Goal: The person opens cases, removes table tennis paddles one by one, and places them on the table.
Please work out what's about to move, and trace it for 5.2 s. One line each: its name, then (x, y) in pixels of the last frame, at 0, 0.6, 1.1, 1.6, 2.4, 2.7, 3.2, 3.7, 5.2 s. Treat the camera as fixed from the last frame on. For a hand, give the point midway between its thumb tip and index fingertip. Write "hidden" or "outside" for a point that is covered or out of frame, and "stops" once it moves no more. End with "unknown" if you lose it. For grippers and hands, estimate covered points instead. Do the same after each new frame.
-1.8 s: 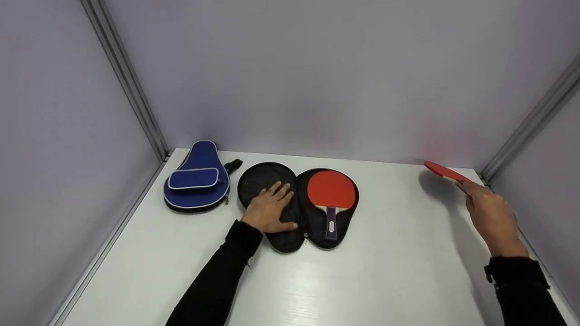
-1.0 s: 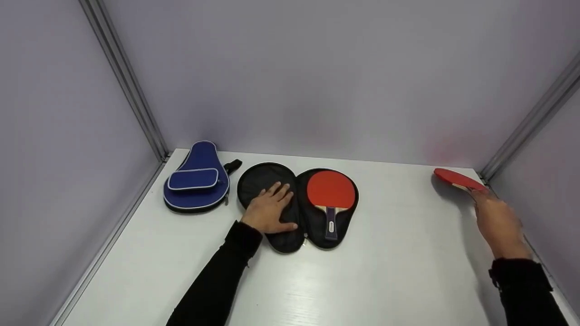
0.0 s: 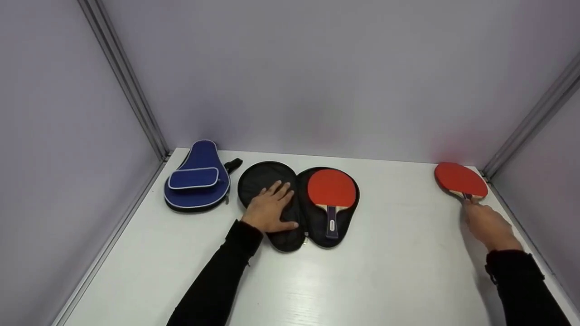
right hand: (466, 212) (471, 212) (464, 210) (435, 200) (388, 203) (374, 206) (356, 212) (340, 220) (333, 214)

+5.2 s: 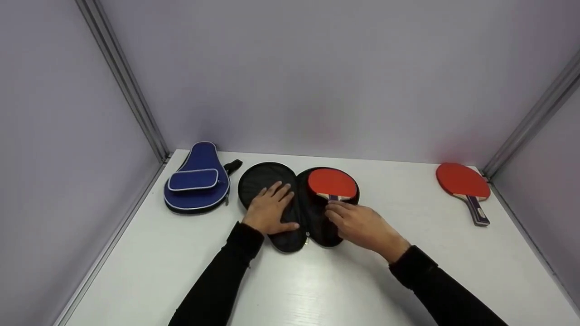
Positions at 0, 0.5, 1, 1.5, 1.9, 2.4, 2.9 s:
red table tennis paddle: (333, 187) (336, 181) (342, 179) (361, 171) (380, 166) (398, 167) (410, 171)
right hand: (334, 215) (344, 198) (357, 187) (376, 183) (395, 181) (410, 182) (421, 184)

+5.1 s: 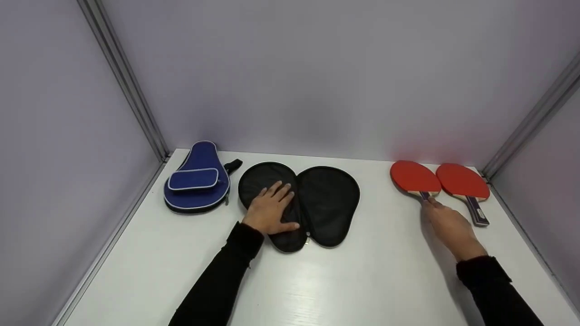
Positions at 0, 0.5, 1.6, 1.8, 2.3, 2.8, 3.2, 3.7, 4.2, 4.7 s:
right hand: (428, 210) (428, 210) (372, 206) (362, 209) (351, 221) (346, 228) stops

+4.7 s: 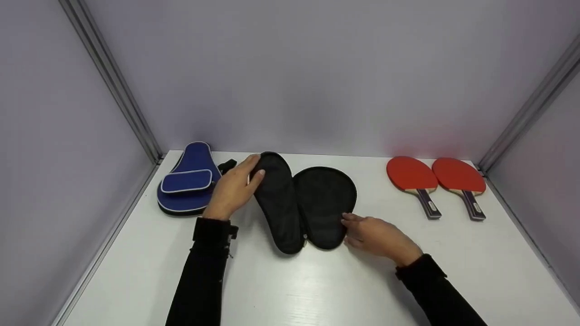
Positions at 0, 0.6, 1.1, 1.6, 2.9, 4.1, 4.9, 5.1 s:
black paddle case: (299, 204) (300, 209) (301, 212) (303, 213) (303, 223) (336, 197) (359, 185) (359, 184)
left hand: (262, 162) (275, 158) (289, 171) (287, 181) (297, 198) (298, 201) (292, 194) (283, 188)
right hand: (345, 229) (340, 233) (336, 237) (335, 238) (311, 260) (339, 229) (359, 215) (360, 214)

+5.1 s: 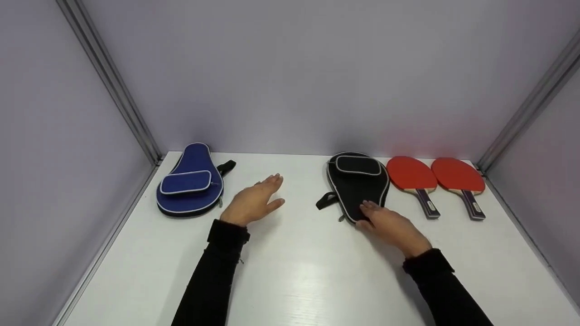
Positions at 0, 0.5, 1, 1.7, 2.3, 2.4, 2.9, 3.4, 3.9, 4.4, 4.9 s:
blue paddle case: (190, 181) (190, 181) (191, 181) (194, 183) (214, 188) (219, 188) (236, 193) (250, 196) (253, 197) (254, 199) (261, 202)
left hand: (282, 189) (242, 175) (210, 179) (215, 184) (233, 186) (237, 187) (255, 191) (270, 195) (267, 193) (265, 193) (272, 194)
right hand: (359, 215) (360, 215) (360, 215) (355, 215) (350, 216) (348, 216) (329, 210) (311, 204) stops

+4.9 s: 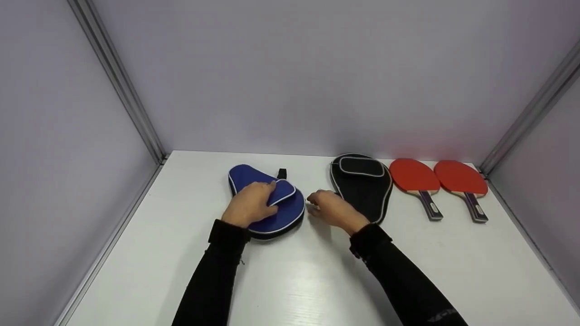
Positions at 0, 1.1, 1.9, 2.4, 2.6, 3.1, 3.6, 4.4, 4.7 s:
blue paddle case: (266, 202) (270, 202) (270, 201) (270, 201) (270, 202) (274, 204) (276, 211) stops
left hand: (277, 194) (279, 193) (279, 193) (281, 194) (283, 194) (288, 194) (289, 205) (273, 212) (271, 212)
right hand: (310, 205) (316, 206) (313, 220) (299, 230) (304, 228) (317, 220) (327, 208) stops

